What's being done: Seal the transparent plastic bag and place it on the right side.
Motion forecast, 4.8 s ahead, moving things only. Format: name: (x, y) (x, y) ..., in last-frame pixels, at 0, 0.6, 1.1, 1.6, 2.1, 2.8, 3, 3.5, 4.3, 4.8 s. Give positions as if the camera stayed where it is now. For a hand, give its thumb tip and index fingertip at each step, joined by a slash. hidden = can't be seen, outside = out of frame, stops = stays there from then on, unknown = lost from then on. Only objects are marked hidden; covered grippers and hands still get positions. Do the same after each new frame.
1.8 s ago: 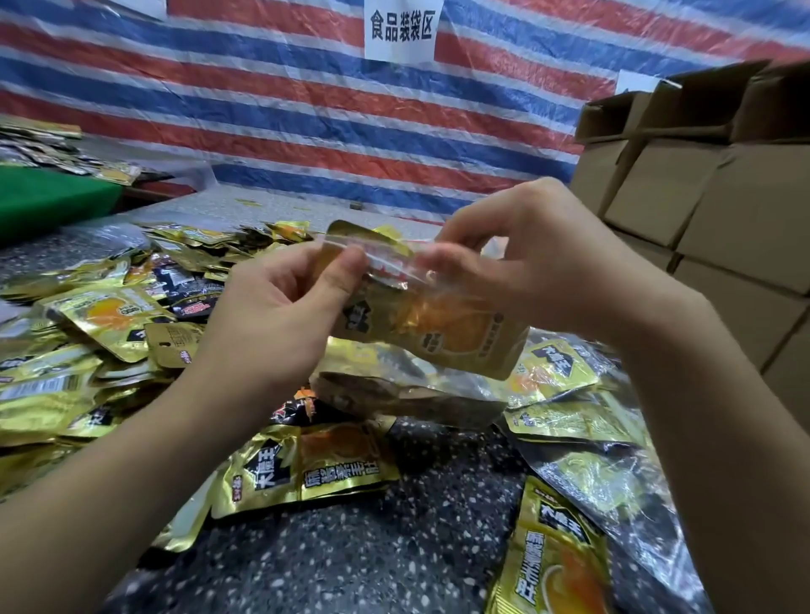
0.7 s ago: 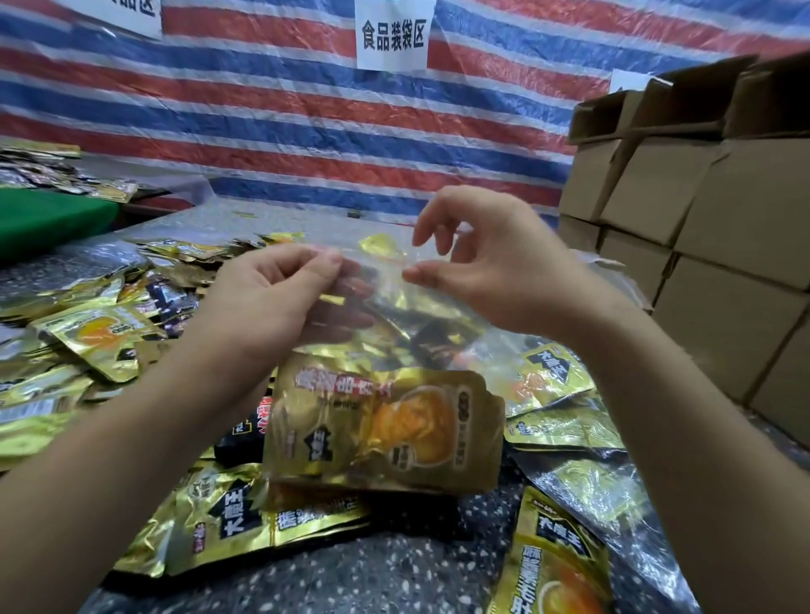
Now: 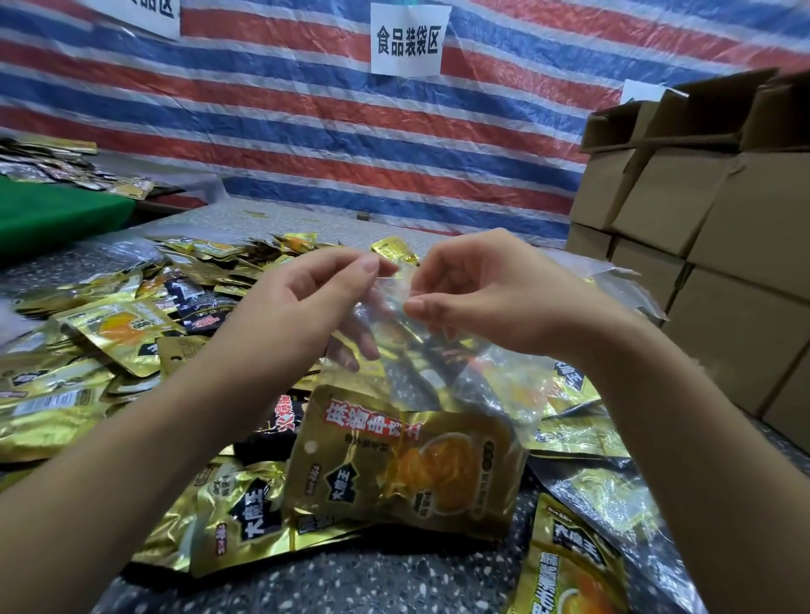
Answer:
left hand: (380, 256)/(403, 279) (408, 299)/(388, 361) (400, 344)/(385, 338) (375, 280)/(390, 316) (389, 297)/(390, 331) (365, 267)/(384, 289) (366, 271)/(383, 301) (370, 283)/(380, 302) (370, 271)/(388, 307) (360, 273)/(363, 326)
right hand: (403, 309)/(412, 310) (386, 337)/(403, 346) (395, 310)/(403, 323) (401, 293)/(420, 293) (405, 297)/(375, 248) (392, 284)/(393, 298) (378, 291)/(387, 305) (371, 296)/(378, 309) (368, 291)/(380, 309) (384, 304)/(388, 311)

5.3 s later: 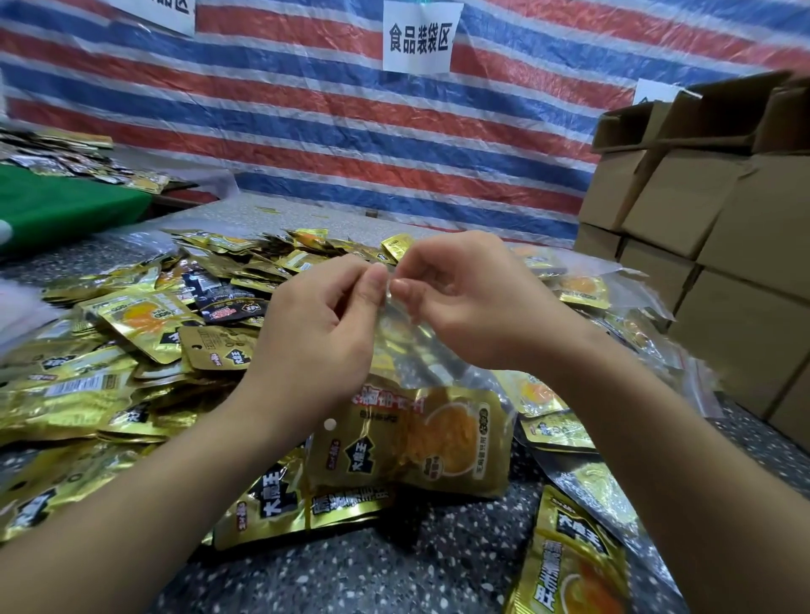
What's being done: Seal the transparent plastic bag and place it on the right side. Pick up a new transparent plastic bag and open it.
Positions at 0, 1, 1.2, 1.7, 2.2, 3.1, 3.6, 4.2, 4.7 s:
clear zip bag filled with gold packets: (415, 392) (410, 387) (413, 380) (419, 344) (462, 287) (468, 281) (484, 289) stops
bundle of gold packets with orange picture: (572, 563) (572, 563) (572, 563) (572, 563) (572, 563) (572, 563) (572, 563) (529, 579) (434, 488)
left hand: (379, 269)/(383, 308) (364, 253)/(375, 290) (364, 247)/(380, 290) (311, 208)/(343, 254) (300, 193)/(328, 224) (353, 276)/(366, 291) (420, 355)/(363, 388) (391, 463)/(351, 429) (373, 361)/(348, 385)
right hand: (386, 283)/(391, 299) (520, 342)/(527, 355) (520, 331)/(521, 349) (470, 430)/(446, 410) (494, 304)/(483, 307) (491, 267)/(500, 270) (426, 343)/(467, 386) (420, 348)/(447, 397) (389, 296)/(403, 343)

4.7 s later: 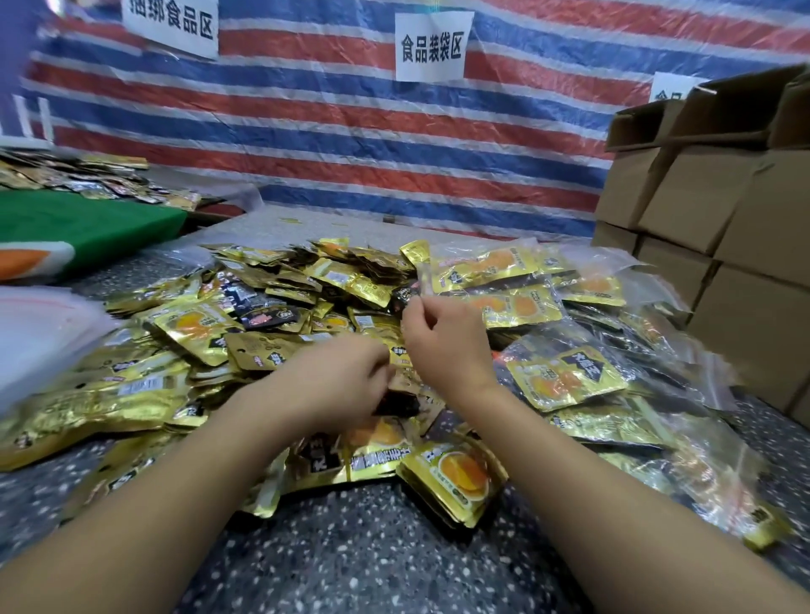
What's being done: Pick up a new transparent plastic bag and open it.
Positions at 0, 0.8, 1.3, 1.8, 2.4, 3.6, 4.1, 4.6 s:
clear zip bag: hidden outside (15, 315) (217, 327) (454, 306) (442, 257) (487, 307) (508, 303)
left hand: (396, 361)/(375, 383) (52, 343)/outside (39, 332)/(21, 345) (331, 260)/(330, 297) (438, 351)/(468, 331) (359, 272)/(415, 288) (407, 297)/(395, 304) (442, 363)/(419, 366)
right hand: (410, 301)/(424, 344) (400, 362)/(437, 413) (402, 365)/(435, 415) (422, 347)/(439, 391) (488, 308)/(446, 359) (510, 292)/(508, 303) (431, 336)/(420, 348) (432, 337)/(423, 333)

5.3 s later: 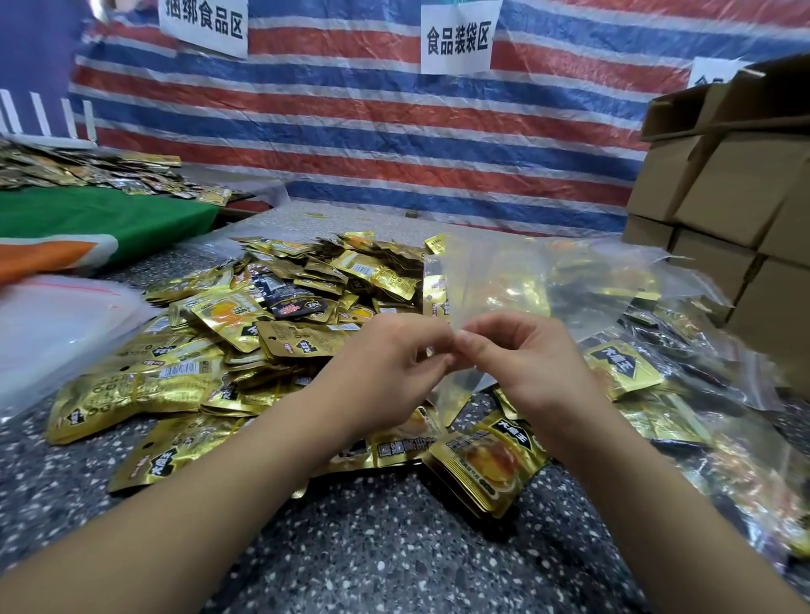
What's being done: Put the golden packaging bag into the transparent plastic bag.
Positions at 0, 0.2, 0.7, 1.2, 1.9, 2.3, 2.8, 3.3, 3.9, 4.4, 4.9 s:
clear zip bag: (532, 294) (532, 293) (530, 306) (556, 328) (488, 333) (470, 330) (517, 377) (537, 412) (490, 453) (460, 447) (443, 411)
bundle of gold packets with orange picture: (487, 463) (487, 463) (487, 463) (487, 463) (483, 467) (485, 394) (618, 218) (502, 324) (490, 355) (464, 390) (449, 374)
left hand: (452, 355)/(455, 362) (454, 342)/(459, 353) (451, 327)/(477, 274) (494, 396)/(488, 357) (416, 298)/(382, 322) (421, 344)/(392, 346) (459, 379)/(426, 372) (450, 343)/(422, 353) (456, 318)/(472, 339) (440, 298)/(449, 336) (418, 252)/(433, 294)
right hand: (451, 334)/(446, 340) (456, 320)/(460, 330) (524, 312)/(540, 335) (528, 309)/(522, 330) (487, 494)/(437, 408) (478, 416)/(462, 365) (616, 239)/(619, 201) (506, 342)/(489, 300) (488, 356)/(460, 331) (480, 335)/(460, 329) (481, 304)/(475, 296)

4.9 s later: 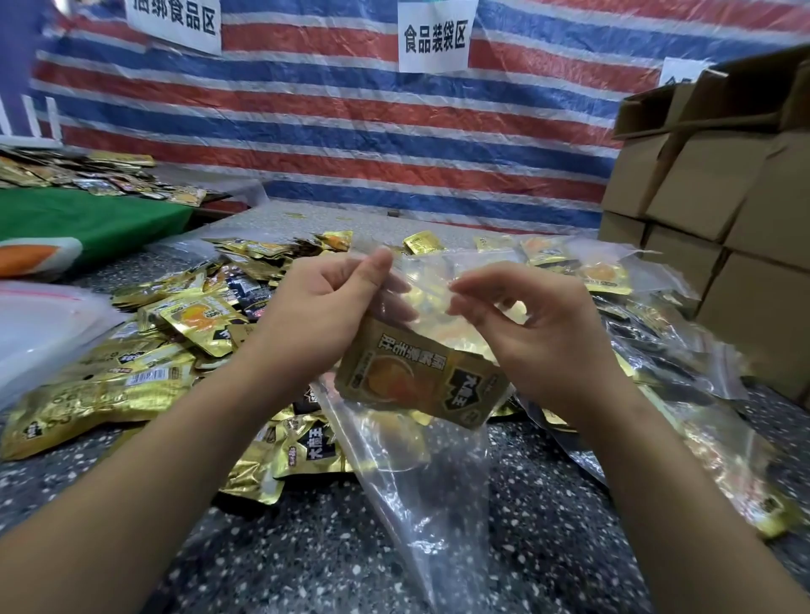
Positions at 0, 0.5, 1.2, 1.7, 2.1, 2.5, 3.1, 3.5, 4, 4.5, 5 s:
clear zip bag: (418, 411) (418, 410) (410, 405) (405, 410) (411, 404) (411, 401) (412, 405) (410, 404) (408, 404) (408, 407) (420, 372)
bundle of gold packets with orange picture: (421, 373) (411, 371) (395, 423) (394, 429) (396, 427) (395, 421) (397, 421) (396, 420) (392, 418) (396, 426) (413, 408)
bundle of gold packets with rubber band: hidden hidden hidden hidden hidden (508, 224) (465, 226) (471, 226) (443, 305) (419, 358) (431, 333)
left hand: (388, 251)/(406, 293) (370, 240)/(389, 277) (382, 277)/(393, 314) (386, 291)/(396, 330) (386, 287)/(392, 320) (379, 281)/(389, 310) (377, 273)/(382, 296) (380, 281)/(384, 297) (380, 271)/(389, 297) (383, 266)/(399, 299) (392, 266)/(411, 285)
right hand: (454, 302)/(447, 294) (444, 270)/(438, 271) (414, 314)/(416, 324) (389, 348)/(394, 353) (437, 320)/(448, 332) (511, 229)/(486, 228) (467, 240)/(461, 221) (469, 227)/(468, 209) (444, 306)/(428, 290) (420, 330)/(436, 337) (443, 264)/(449, 282)

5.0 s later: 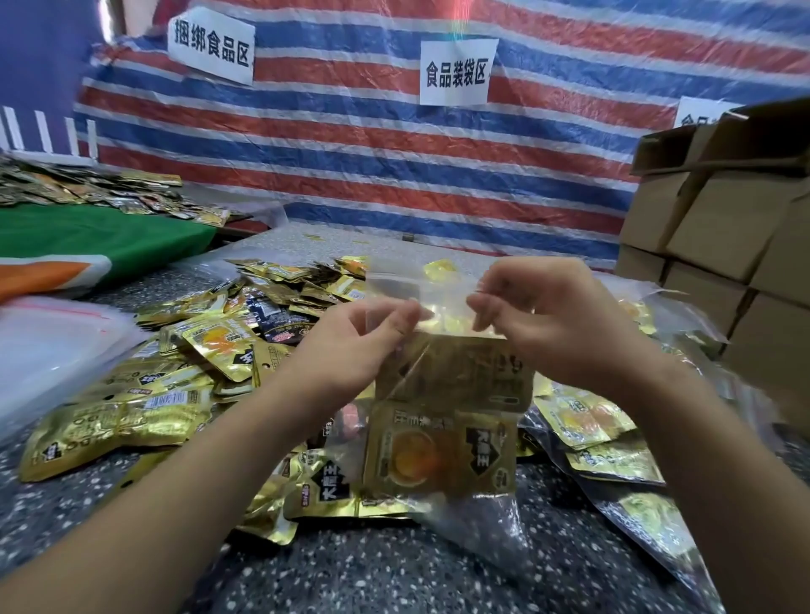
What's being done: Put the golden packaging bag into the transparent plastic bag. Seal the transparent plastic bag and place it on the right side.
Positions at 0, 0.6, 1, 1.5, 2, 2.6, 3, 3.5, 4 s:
clear zip bag: (443, 411) (438, 390) (434, 424) (439, 445) (445, 451) (442, 465) (444, 468) (444, 463) (442, 461)
bundle of gold packets with orange picture: (438, 452) (424, 461) (433, 486) (442, 482) (449, 489) (455, 503) (459, 515) (457, 528) (455, 537)
bundle of gold packets with rubber band: (456, 371) (444, 383) (435, 410) (434, 418) (443, 421) (446, 432) (445, 439) (442, 442) (442, 445)
left hand: (419, 302)/(435, 320) (401, 281)/(415, 294) (394, 318)/(411, 334) (371, 307)/(385, 321) (385, 314)/(395, 327) (386, 319)/(397, 334) (385, 318)/(392, 333) (383, 308)/(395, 332) (376, 294)/(393, 323)
right hand: (469, 301)/(475, 320) (458, 274)/(476, 286) (404, 302)/(401, 302) (396, 314)/(401, 328) (404, 323)/(406, 331) (397, 330)/(404, 338) (387, 324)/(396, 335) (385, 318)/(402, 332) (447, 326)/(461, 340)

